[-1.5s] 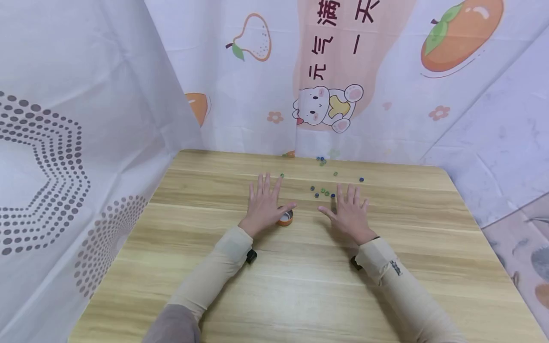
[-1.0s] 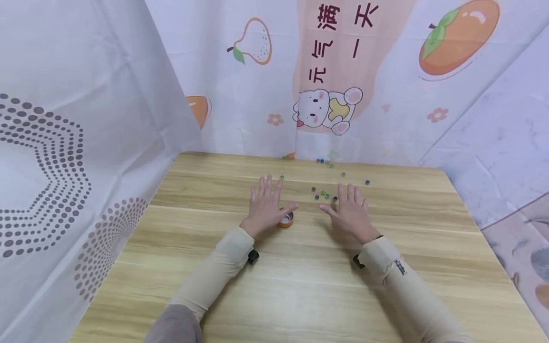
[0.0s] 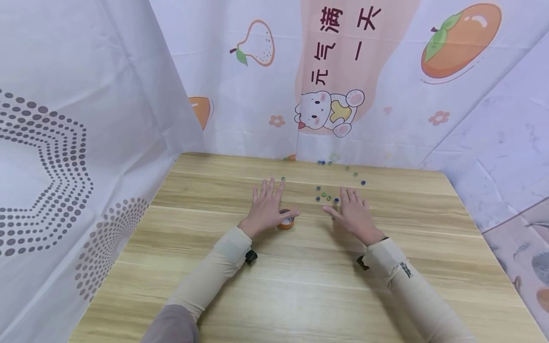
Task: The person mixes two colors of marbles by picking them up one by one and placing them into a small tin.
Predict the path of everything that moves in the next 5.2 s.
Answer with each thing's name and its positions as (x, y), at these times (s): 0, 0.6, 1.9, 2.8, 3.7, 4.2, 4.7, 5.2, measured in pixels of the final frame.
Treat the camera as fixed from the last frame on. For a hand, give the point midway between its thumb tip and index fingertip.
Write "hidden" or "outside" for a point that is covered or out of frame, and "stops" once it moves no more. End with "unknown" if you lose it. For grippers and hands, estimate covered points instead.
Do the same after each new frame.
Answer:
green glass marble: hidden hidden (334, 214) (335, 213) (329, 213) (324, 210) (317, 208) (309, 208)
left hand: (289, 197) (286, 206) (285, 221) (289, 220) stops
right hand: (333, 197) (334, 205) (337, 223) (336, 223) (329, 217) (324, 211) (316, 210) (308, 211)

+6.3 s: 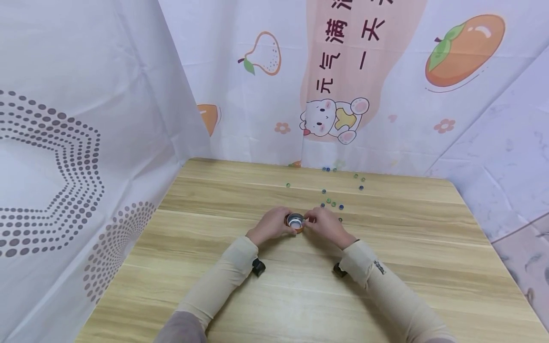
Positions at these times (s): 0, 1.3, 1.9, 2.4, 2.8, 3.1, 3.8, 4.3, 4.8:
right hand: (302, 224) (301, 224) (301, 225) (311, 220) (322, 212) (331, 209) (341, 221) stops

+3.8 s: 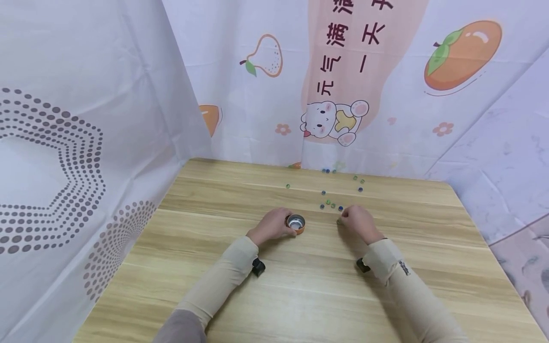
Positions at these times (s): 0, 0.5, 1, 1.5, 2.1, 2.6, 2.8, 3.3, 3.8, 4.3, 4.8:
green glass marble: (340, 220) (339, 221) (338, 221) (332, 218) (323, 216) (312, 217) (308, 217) (303, 220) (301, 222) stops
right hand: (340, 222) (339, 225) (338, 225) (332, 221) (322, 219) (312, 219) (309, 221) (302, 224) stops

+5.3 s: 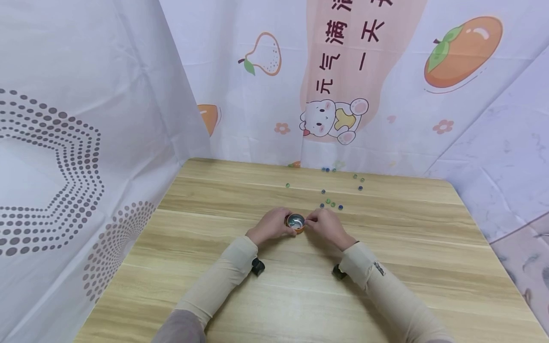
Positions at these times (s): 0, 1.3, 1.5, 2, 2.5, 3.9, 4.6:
blue glass marble: (341, 207) hidden hidden hidden hidden (337, 207) (325, 207)
right hand: (303, 224) (317, 213) (321, 210) (330, 202) (337, 204) (336, 209) (325, 209)

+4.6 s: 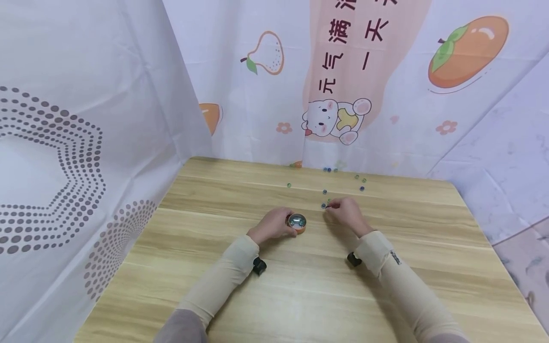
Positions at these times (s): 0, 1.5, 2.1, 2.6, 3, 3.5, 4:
blue glass marble: (327, 208) (304, 216) (303, 219) hidden hidden hidden hidden
right hand: (327, 210) (304, 218) (303, 222) (305, 219) (311, 215) (316, 210) (329, 203)

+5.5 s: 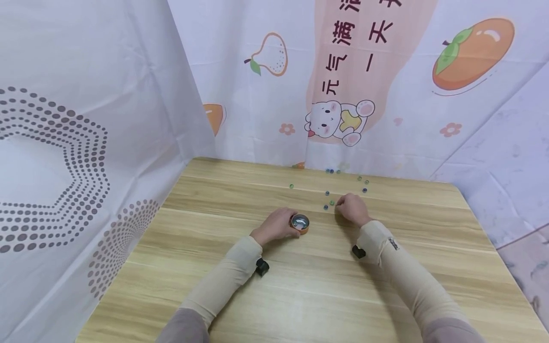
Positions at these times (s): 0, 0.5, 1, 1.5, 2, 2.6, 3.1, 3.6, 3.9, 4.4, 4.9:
green glass marble: (336, 206) (336, 206) (330, 206) (322, 206) (311, 213) (307, 221) (307, 223) hidden hidden hidden hidden
right hand: (337, 208) (336, 208) (330, 207) (321, 207) (311, 215) (304, 226) (306, 226) (310, 213) (311, 204) (306, 197) (300, 189)

